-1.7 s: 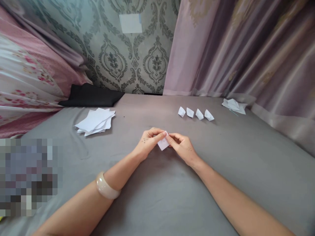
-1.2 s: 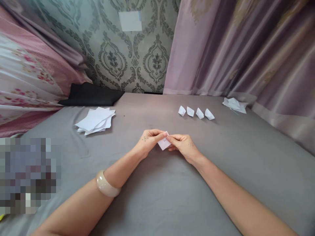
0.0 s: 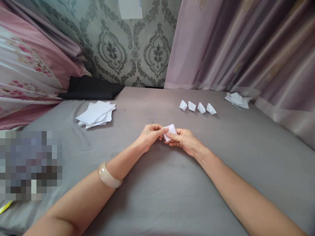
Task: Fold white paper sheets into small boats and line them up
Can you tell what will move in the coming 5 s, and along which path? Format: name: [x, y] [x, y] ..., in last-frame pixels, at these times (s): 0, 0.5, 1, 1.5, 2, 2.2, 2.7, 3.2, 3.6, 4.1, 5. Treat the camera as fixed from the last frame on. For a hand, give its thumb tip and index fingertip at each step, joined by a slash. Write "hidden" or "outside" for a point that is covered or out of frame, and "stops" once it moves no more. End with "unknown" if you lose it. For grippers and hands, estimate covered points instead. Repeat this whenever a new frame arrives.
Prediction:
small folded white paper: [170, 132] [170, 129] [170, 129] [173, 128] [166, 126] [168, 129] [169, 128] [171, 138] stops
left hand: [169, 129]/[166, 134] [168, 126]/[164, 132] [170, 130]/[169, 133] [174, 132]/[171, 133] [166, 123]/[164, 125] [170, 127]/[168, 129] [166, 128]/[167, 129] [165, 141]/[167, 142] [169, 141]/[167, 141] [165, 138]/[165, 140] [165, 135]/[164, 139]
right hand: [166, 134]/[165, 134] [165, 137]/[166, 133] [168, 131]/[168, 129] [176, 123]/[174, 125] [168, 131]/[168, 129] [171, 128]/[171, 124] [173, 129]/[173, 129] [181, 141]/[174, 142] [176, 144]/[174, 141] [177, 140]/[171, 133] [176, 136]/[174, 140]

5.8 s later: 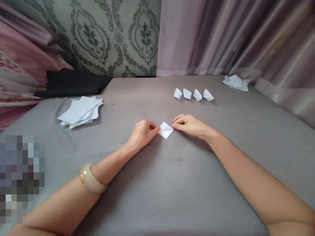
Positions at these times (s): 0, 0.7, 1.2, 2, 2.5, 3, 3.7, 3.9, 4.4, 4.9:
left hand: [159, 128]/[157, 132] [159, 128]/[156, 132] [159, 129]/[156, 133] [163, 134]/[164, 133] [149, 135]/[154, 137] [157, 138]/[169, 131] [160, 135]/[168, 134] [158, 133]/[166, 132] [164, 131]/[161, 131] [165, 127]/[165, 127]
right hand: [172, 125]/[175, 132] [170, 127]/[174, 132] [170, 128]/[176, 133] [174, 127]/[166, 127] [166, 137]/[163, 133] [172, 137]/[167, 136] [171, 126]/[165, 121] [167, 129]/[163, 124] [167, 132]/[167, 125] [166, 128]/[164, 125]

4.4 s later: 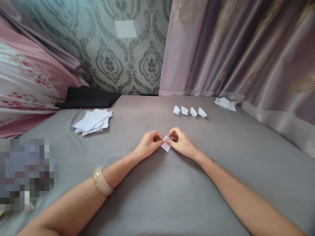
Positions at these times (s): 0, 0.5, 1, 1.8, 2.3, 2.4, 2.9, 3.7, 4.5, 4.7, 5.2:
small folded white paper: [166, 143] [167, 134] [165, 138] [164, 139] [163, 139] [163, 139] [163, 139] [162, 139] stops
left hand: [165, 141]/[162, 140] [166, 136]/[166, 136] [162, 139]/[160, 142] [159, 139]/[158, 142] [158, 139]/[156, 143] [158, 139]/[156, 143] [158, 140]/[158, 140] [157, 146]/[160, 146] [154, 147]/[157, 144] [153, 148]/[156, 147] [148, 139]/[157, 142]
right hand: [167, 141]/[167, 135] [167, 137]/[165, 135] [171, 139]/[168, 142] [169, 139]/[168, 143] [168, 139]/[169, 144] [168, 139]/[170, 144] [168, 140]/[173, 144] [165, 147]/[161, 142] [164, 145]/[161, 139] [163, 140]/[163, 142] [163, 136]/[161, 134]

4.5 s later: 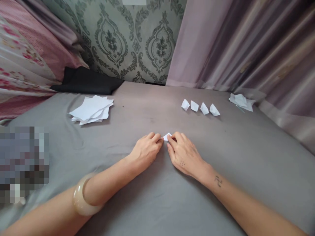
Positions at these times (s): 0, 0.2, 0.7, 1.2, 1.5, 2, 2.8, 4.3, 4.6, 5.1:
small folded white paper: [167, 137] [167, 137] [166, 138] [170, 146] [170, 149] [167, 130] [167, 130] [172, 141] [171, 148] [169, 132]
left hand: [158, 145]/[161, 142] [156, 146]/[160, 145] [152, 136]/[161, 140] [165, 142]/[164, 136] [168, 147]/[167, 145] [168, 136]/[164, 137] [166, 134]/[165, 130] [169, 137]/[167, 145] [171, 147]/[168, 151] [169, 138]/[167, 135]
right hand: [169, 145]/[167, 137] [170, 140]/[168, 141] [169, 134]/[167, 131] [169, 140]/[169, 141] [169, 141]/[168, 142] [173, 131]/[168, 130] [173, 135]/[169, 132] [175, 142]/[171, 146] [175, 147]/[172, 151] [170, 137]/[171, 137]

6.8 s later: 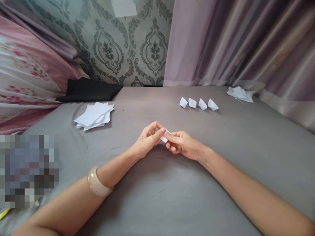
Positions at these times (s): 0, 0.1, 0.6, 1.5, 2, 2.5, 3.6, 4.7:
left hand: [168, 129]/[163, 133] [168, 128]/[164, 133] [167, 128]/[162, 135] [162, 126]/[162, 132] [165, 134]/[167, 132] [165, 137]/[169, 135] [165, 136]/[167, 134] [164, 138]/[166, 138]
right hand: [164, 134]/[165, 144] [162, 136]/[163, 146] [161, 141]/[164, 152] [168, 134]/[164, 135] [170, 135]/[164, 133] [170, 135]/[165, 136] [169, 136]/[167, 135] [169, 142]/[168, 141]

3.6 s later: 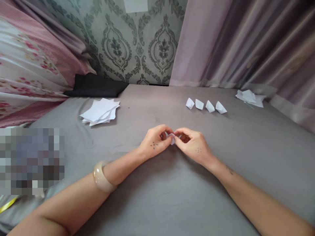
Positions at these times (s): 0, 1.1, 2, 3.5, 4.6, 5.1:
left hand: [172, 137]/[173, 135] [170, 139]/[172, 139] [172, 140]/[173, 140] [166, 141]/[172, 141] [167, 143]/[169, 145] [168, 143]/[171, 141]
right hand: [175, 138]/[173, 136] [175, 143]/[175, 142] [178, 143]/[177, 143] [180, 144]/[178, 143] [179, 145]/[177, 148] [176, 143]/[175, 143]

